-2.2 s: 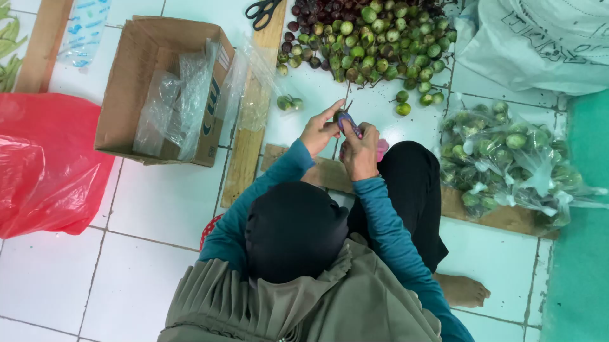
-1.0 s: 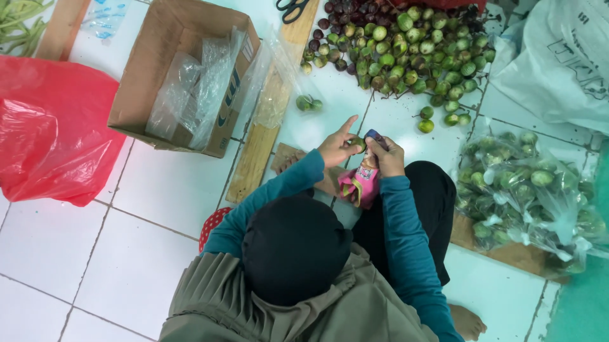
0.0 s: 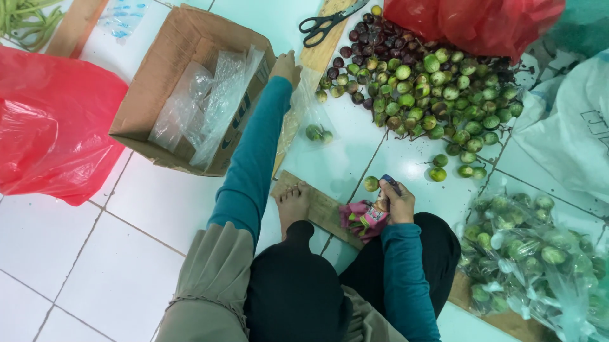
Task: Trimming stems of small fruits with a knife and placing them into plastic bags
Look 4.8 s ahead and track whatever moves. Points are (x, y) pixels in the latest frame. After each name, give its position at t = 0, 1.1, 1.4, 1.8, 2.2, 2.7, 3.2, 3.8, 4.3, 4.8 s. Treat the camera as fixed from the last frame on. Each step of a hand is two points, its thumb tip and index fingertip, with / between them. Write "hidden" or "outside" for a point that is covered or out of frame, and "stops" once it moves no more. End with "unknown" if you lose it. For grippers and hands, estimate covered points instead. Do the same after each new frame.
small knife: (389, 183) (411, 196) (383, 179) (387, 179) (372, 184) hidden hidden hidden hidden hidden
pink patterned cloth: (365, 218) (380, 236) (366, 230) (358, 233) (362, 224) (370, 231) stops
small round green fruit: (371, 183) (388, 193) (368, 183) (346, 179) (342, 181) (345, 190) (332, 204) hidden hidden hidden
clear plastic bag with a few green fruits: (314, 128) (367, 196) (352, 200) (334, 196) (332, 197) (343, 202) (347, 199) (367, 202) (388, 197) (377, 211)
left hand: (300, 66)/(291, 51) (364, 194)/(363, 194) (358, 195)/(358, 193) (339, 189)/(338, 188) (334, 191)/(334, 190) (339, 199)/(337, 200) (351, 184)/(351, 185) (379, 197)/(378, 199) (372, 238)/(380, 173) (358, 222)/(365, 213)
right hand: (382, 181)/(384, 183) (402, 195)/(409, 196) (372, 179)/(387, 178) (381, 180)/(384, 178) (375, 179)/(380, 175) (358, 187)/(360, 172) (387, 186)/(387, 172) (339, 194)/(356, 177) (355, 190)/(359, 186) (419, 201)/(426, 196)

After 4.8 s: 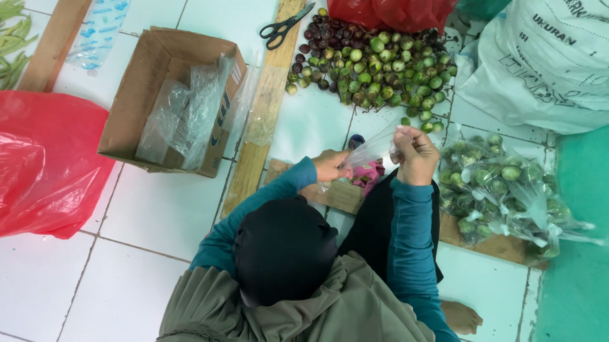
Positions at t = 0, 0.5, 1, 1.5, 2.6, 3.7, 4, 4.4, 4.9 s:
clear plastic bag with a few green fruits: (364, 155) (351, 168) (354, 172) (348, 174) (352, 172) (346, 173) (346, 167) stops
left hand: (350, 175)/(355, 167) (359, 168)/(353, 180) (358, 178)/(352, 188) (357, 179)/(352, 188) (356, 174)/(360, 162) (350, 169)/(348, 165) (344, 159)/(342, 159) (346, 162)/(345, 160) (349, 170)/(356, 162)
right hand: (396, 133)/(401, 128) (372, 172)/(383, 138) (412, 145)/(414, 142) (397, 155)/(401, 149) (363, 161)/(356, 166) (351, 164)/(347, 164) (354, 163)/(356, 156) (353, 165)/(363, 150) (354, 164)/(357, 161)

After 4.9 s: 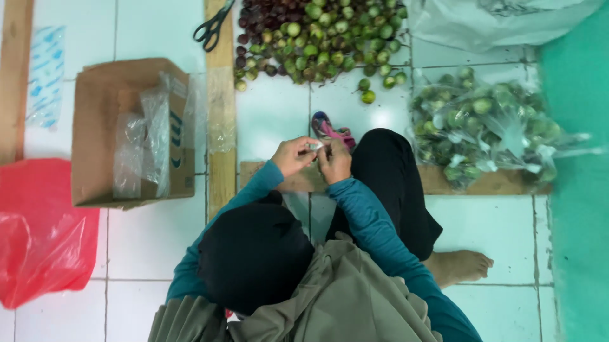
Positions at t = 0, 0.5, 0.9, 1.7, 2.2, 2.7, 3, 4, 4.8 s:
clear plastic bag with a few green fruits: (313, 152) (327, 150) (437, 150) (469, 137) (463, 140) (454, 121) hidden hidden hidden
bunch of empty clear plastic bags: hidden hidden hidden hidden hidden hidden hidden (164, 135) (163, 151)
left hand: (314, 154)/(319, 143) (325, 155)/(334, 142) (425, 166)/(449, 142) (458, 140)/(477, 124) (452, 140)/(473, 129) (430, 137)/(445, 130) (370, 140)/(382, 129) (273, 121)/(277, 113) (191, 163)/(182, 162)
right hand: (320, 146)/(322, 143) (339, 144)/(334, 136) (467, 146)/(460, 137) (465, 135)/(472, 127) (454, 143)/(463, 139) (441, 132)/(452, 117) (360, 121)/(361, 106) (299, 126)/(297, 120) (165, 159)/(161, 154)

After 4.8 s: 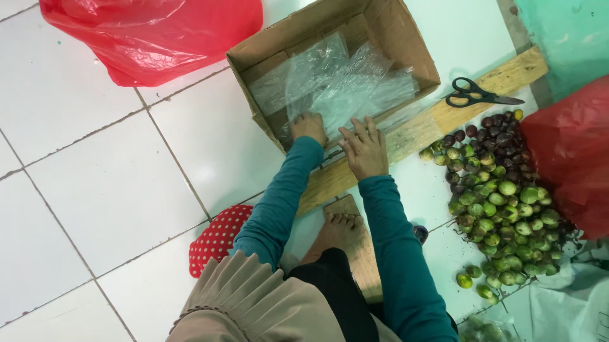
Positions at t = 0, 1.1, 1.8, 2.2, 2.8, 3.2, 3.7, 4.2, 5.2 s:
small knife: hidden hidden (415, 237) (430, 258) (477, 280) (457, 278) (459, 281) (452, 272) (461, 275)
pink patterned cloth: (410, 264) (410, 264) (404, 263) (409, 267) (437, 273) (425, 283) (421, 288) (422, 281) (427, 283)
small pale green fruit: hidden (443, 154) (443, 154) (446, 150) (453, 251) (446, 270) (439, 267) stops
bunch of empty clear plastic bags: (319, 95) (384, 135) (384, 144) stops
left hand: (321, 133)/(317, 120) (353, 167)/(374, 148) (436, 168)/(446, 161) (423, 152)/(445, 140) (451, 256)/(460, 243) (445, 277)/(456, 268) (439, 272)/(452, 265) (436, 272)/(460, 260) (449, 269)/(448, 255)
right hand: (339, 141)/(340, 129) (365, 176)/(368, 160) (408, 245)/(413, 233) (423, 266)/(444, 253) (467, 287)/(493, 286) (467, 286)/(463, 276) (455, 280)/(461, 276) (443, 274)/(449, 269) (450, 277)/(460, 275)

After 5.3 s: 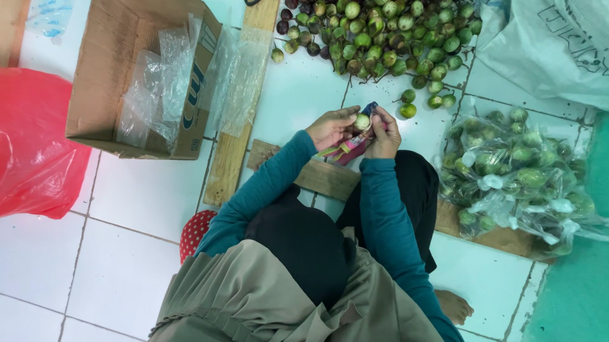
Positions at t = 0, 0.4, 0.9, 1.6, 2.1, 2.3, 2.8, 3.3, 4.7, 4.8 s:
small knife: (371, 110) (365, 110) (366, 113) (390, 114) (377, 114) (357, 113) (369, 110) (362, 111) (371, 118) (374, 118)
pink patterned cloth: (350, 146) (353, 148) (346, 149) (359, 137) (357, 137) (356, 136) (351, 142) (353, 140) stops
small pale green fruit: (362, 122) (355, 123) (352, 122) (349, 122) (353, 127) (345, 120) (356, 120) (349, 122) (357, 133) (358, 135)
left hand: (356, 119)/(360, 108) (355, 120)/(360, 112) (355, 129)/(358, 100) (350, 130)/(350, 90) (352, 133)/(352, 91) (347, 130)/(351, 89) (360, 123)/(360, 113) (352, 128)/(352, 103) (356, 132)/(359, 122) (357, 134)/(362, 125)
right hand: (376, 116)/(380, 108) (369, 117)/(372, 109) (365, 117)/(368, 110) (387, 115)/(392, 109) (378, 115)/(380, 108) (350, 126)/(349, 117) (367, 117)/(367, 111) (356, 118)/(358, 111) (368, 115)/(390, 100) (375, 114)/(399, 101)

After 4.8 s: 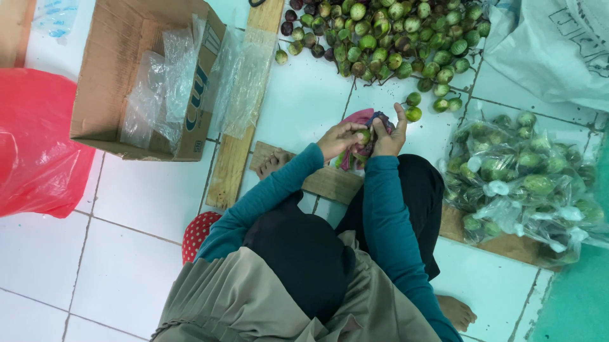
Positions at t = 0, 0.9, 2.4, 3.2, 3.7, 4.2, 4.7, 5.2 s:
small knife: (379, 120) (368, 123) (358, 123) (364, 134) (342, 141) (351, 129) (402, 123) hidden
pink patterned cloth: (359, 139) (354, 141) (356, 129) (351, 139) (332, 158) (352, 161) (378, 150) (378, 150)
small pale green fruit: (363, 137) (353, 132) (341, 129) (358, 118) (322, 124) (339, 125) (310, 124) (297, 72)
small clear plastic bag: hidden hidden (246, 84) (248, 87) (318, 104) (332, 119) (314, 109) (299, 66)
left hand: (361, 136)/(366, 127) (356, 133)/(359, 121) (342, 130)/(344, 119) (253, 116)/(254, 111) (326, 99)/(331, 97) (332, 103)/(339, 100) (312, 78)/(318, 74) (272, 65)/(269, 41)
right hand: (380, 115)/(404, 103) (366, 121)/(391, 105) (351, 129)/(346, 123) (356, 127)/(357, 130) (330, 134)/(335, 136) (348, 127)/(351, 123) (388, 121)/(396, 113) (412, 93)/(428, 97)

